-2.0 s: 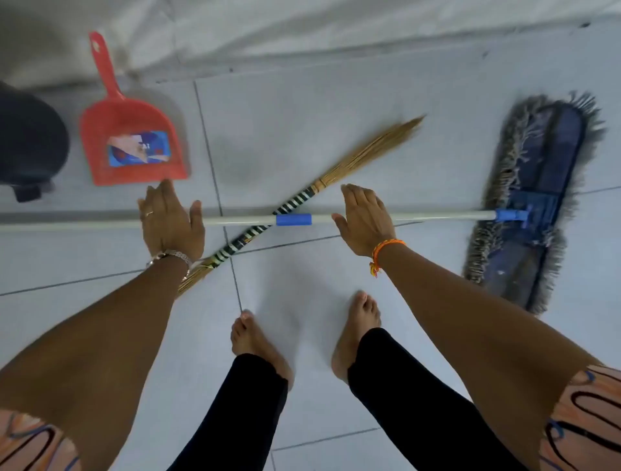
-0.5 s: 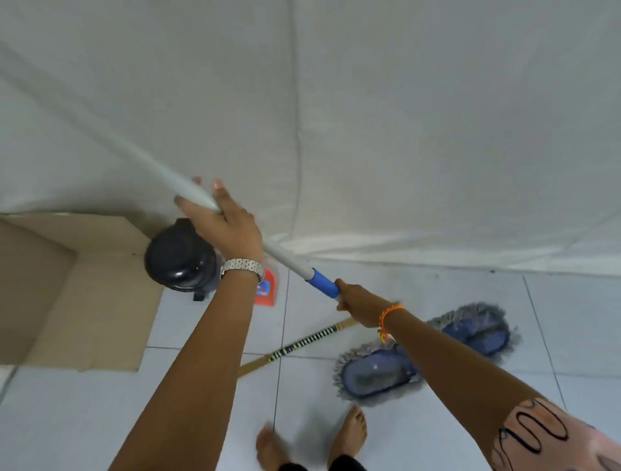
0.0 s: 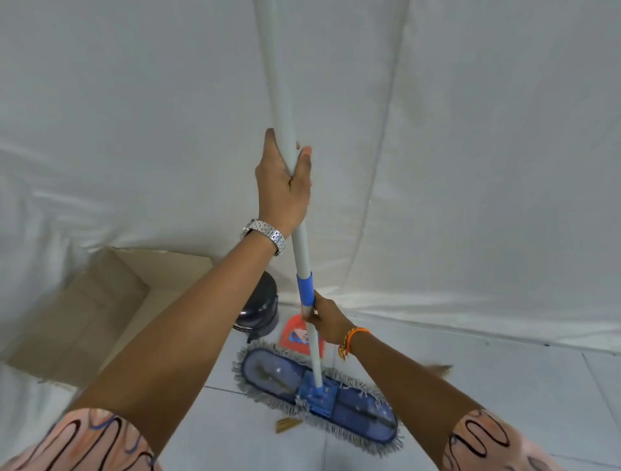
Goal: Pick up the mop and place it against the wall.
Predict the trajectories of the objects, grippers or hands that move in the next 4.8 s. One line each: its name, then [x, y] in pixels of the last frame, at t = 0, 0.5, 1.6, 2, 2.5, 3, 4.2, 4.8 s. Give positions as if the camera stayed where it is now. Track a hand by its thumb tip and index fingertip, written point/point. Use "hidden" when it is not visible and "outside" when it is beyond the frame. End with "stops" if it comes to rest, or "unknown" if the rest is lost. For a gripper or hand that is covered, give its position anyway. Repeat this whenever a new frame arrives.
blue flat mop with white handle: [306, 289] [169, 294] [98, 233] [106, 233] [123, 240] [137, 237] [153, 235] [153, 235]
left hand: [304, 147]/[294, 151] [154, 152]/[140, 152] [58, 156]/[61, 157] [70, 168]/[70, 167] [92, 180]/[91, 178] [115, 175]/[110, 171] [141, 257]/[143, 261] [233, 394]/[231, 400]
right hand: [311, 315]/[304, 301] [179, 319]/[180, 306] [102, 244]/[111, 240] [110, 241]/[117, 238] [123, 246]/[131, 242] [135, 243]/[142, 241] [186, 315]/[187, 317] outside

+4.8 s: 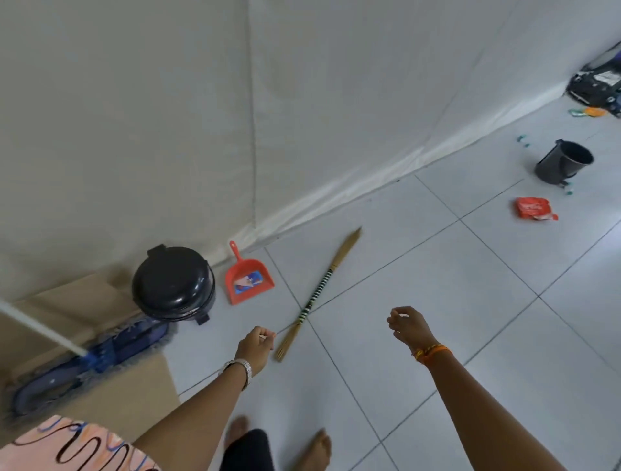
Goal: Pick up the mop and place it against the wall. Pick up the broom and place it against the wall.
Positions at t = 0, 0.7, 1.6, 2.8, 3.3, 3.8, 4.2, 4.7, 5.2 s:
straw broom with striped handle: [320, 288] [320, 288] [322, 287] [332, 223] [330, 181] [246, 219] [153, 281] outside outside
left hand: [271, 336]/[272, 342] [314, 266]/[313, 274] [300, 308]/[304, 320] [305, 211]/[301, 211] [317, 117]/[317, 113] [225, 125]/[229, 124] [68, 154]/[81, 157] outside outside
right hand: [392, 319]/[391, 319] [403, 227]/[401, 229] [332, 281]/[324, 274] [352, 220]/[343, 221] [347, 197]/[335, 195] [266, 243]/[253, 241] [180, 303]/[161, 301] [4, 386]/outside outside

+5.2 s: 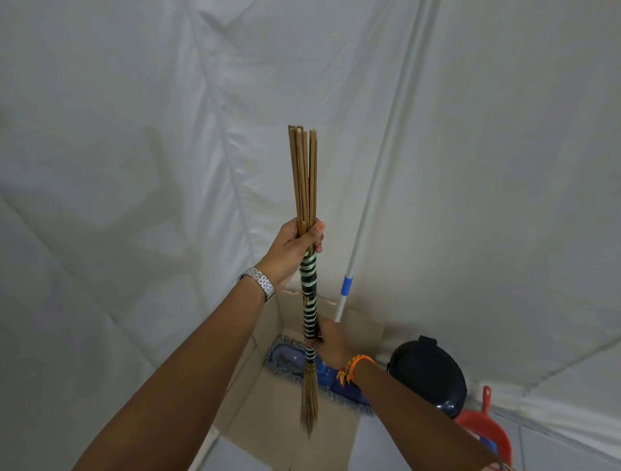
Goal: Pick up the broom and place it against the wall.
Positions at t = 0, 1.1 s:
straw broom with striped handle: [310, 313] [272, 298]
left hand: [323, 226]/[322, 234] [277, 262]/[278, 261]
right hand: [316, 341]/[307, 329] [273, 314]/[273, 312]

